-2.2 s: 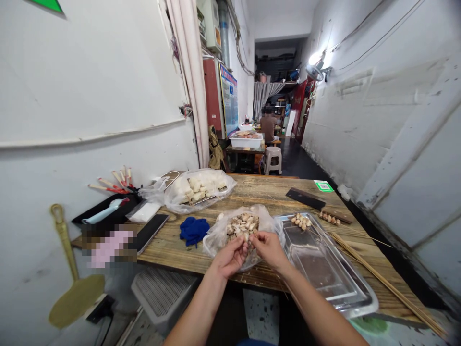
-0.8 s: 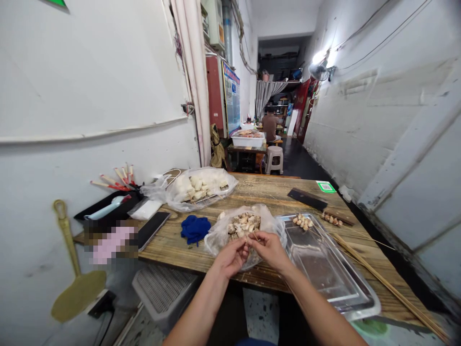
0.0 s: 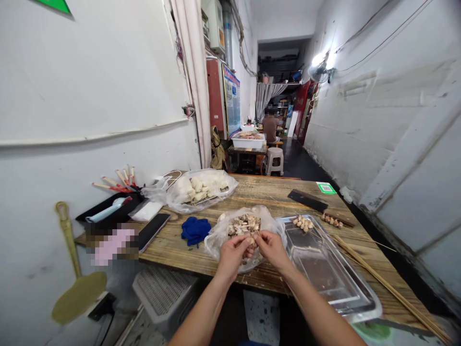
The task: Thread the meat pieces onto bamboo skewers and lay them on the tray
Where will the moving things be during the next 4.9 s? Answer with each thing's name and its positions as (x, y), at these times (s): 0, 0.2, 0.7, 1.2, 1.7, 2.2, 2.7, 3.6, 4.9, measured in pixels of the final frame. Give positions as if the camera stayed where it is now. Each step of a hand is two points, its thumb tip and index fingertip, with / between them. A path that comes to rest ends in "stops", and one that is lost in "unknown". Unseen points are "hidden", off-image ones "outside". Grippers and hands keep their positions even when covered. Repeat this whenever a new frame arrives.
bamboo skewer with meat pieces: (265, 255) (265, 255) (265, 254) (267, 284) (271, 281) (273, 278) (273, 277) (274, 276) (265, 255)
left hand: (250, 239)/(252, 236) (248, 237)/(250, 237) (250, 236)/(252, 235) (240, 229)/(241, 228) (245, 229)/(243, 227) (247, 228)/(247, 227) (248, 228)/(249, 227) (252, 228)/(252, 227) (254, 229)/(256, 227)
right hand: (255, 235)/(255, 243) (252, 238)/(250, 240) (255, 235)/(250, 236) (255, 256)/(248, 260) (258, 256)/(251, 263) (260, 254)/(253, 259) (260, 253)/(254, 260) (263, 252)/(256, 259) (260, 249)/(255, 260)

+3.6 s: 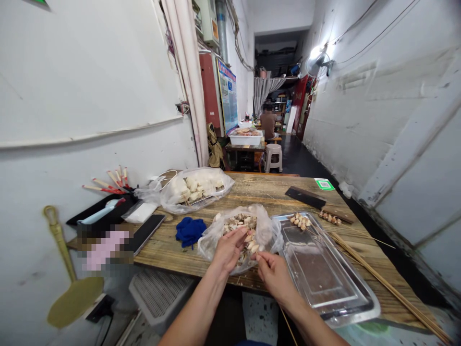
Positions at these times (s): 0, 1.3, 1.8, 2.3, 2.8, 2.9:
bamboo skewer with meat pieces: (268, 280) (259, 258) (251, 258) (251, 260) (252, 259) (252, 257)
right hand: (256, 255)/(250, 262) (253, 251)/(249, 264) (249, 257)/(242, 255) (247, 261)/(240, 250) (250, 258)/(243, 245) (250, 255)/(242, 245)

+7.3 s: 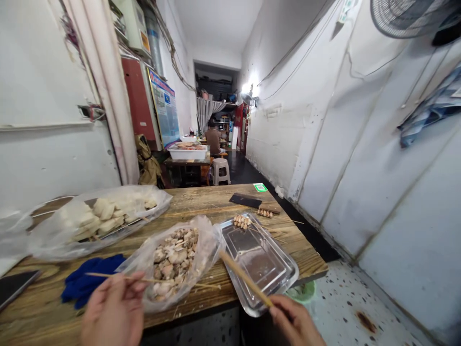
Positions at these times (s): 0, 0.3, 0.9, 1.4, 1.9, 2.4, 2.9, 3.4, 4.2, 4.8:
bundle of bamboo skewers: (252, 285) (310, 247) (303, 252) stops
single bamboo skewer: (153, 281) (188, 303) (217, 319) (204, 294) (193, 274) (184, 257) (176, 271) (192, 265) (187, 276) (193, 262)
small pale meat piece: hidden hidden hidden hidden hidden (179, 271) (163, 283) (168, 281) (176, 276) (175, 271)
left hand: (134, 272)/(132, 279) (153, 273)/(152, 273) (194, 289)/(195, 290) (156, 277)/(163, 268) (167, 275)/(169, 271) (181, 277)/(187, 267) (161, 286)/(175, 274) (170, 267)/(181, 248) (175, 276)/(178, 271) (172, 268)/(173, 269)
right hand: (273, 308)/(266, 305) (322, 261)/(317, 256) (279, 279)/(272, 271) unknown

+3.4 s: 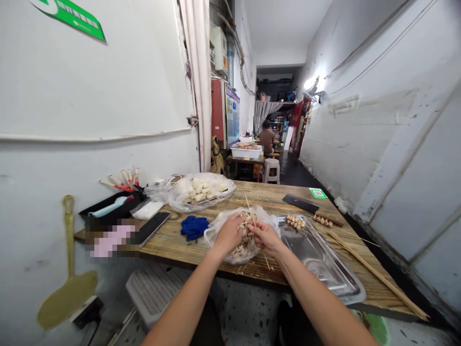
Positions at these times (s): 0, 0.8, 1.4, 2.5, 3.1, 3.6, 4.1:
single bamboo skewer: (257, 234) (254, 239) (257, 232) (253, 230) (261, 280) (280, 254) (311, 270)
small pale meat piece: (240, 238) (247, 237) (245, 234) (246, 229) hidden hidden hidden
left hand: (242, 230)/(249, 220) (247, 236)/(247, 234) (243, 231)/(243, 232) (244, 233)/(245, 223) (236, 229)/(235, 227) (232, 190)/(235, 189) (238, 228)/(237, 219)
right hand: (249, 226)/(248, 226) (246, 236)/(250, 236) (246, 230)/(248, 231) (248, 232)/(245, 229) (255, 267)/(249, 254) (270, 237)/(264, 237) (307, 268)/(300, 263)

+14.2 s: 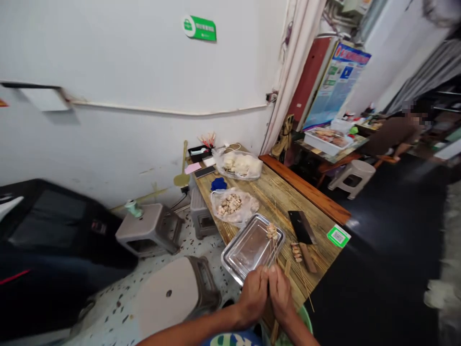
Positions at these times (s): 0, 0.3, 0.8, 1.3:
single bamboo skewer: (274, 272) (269, 261) (290, 305) (265, 258)
left hand: (267, 269)/(274, 282) (264, 259)/(267, 277) (284, 310)/(277, 313) (269, 225)/(264, 228)
right hand: (273, 271)/(266, 278) (271, 262)/(265, 270) (287, 304)/(276, 303) (265, 266)/(259, 261)

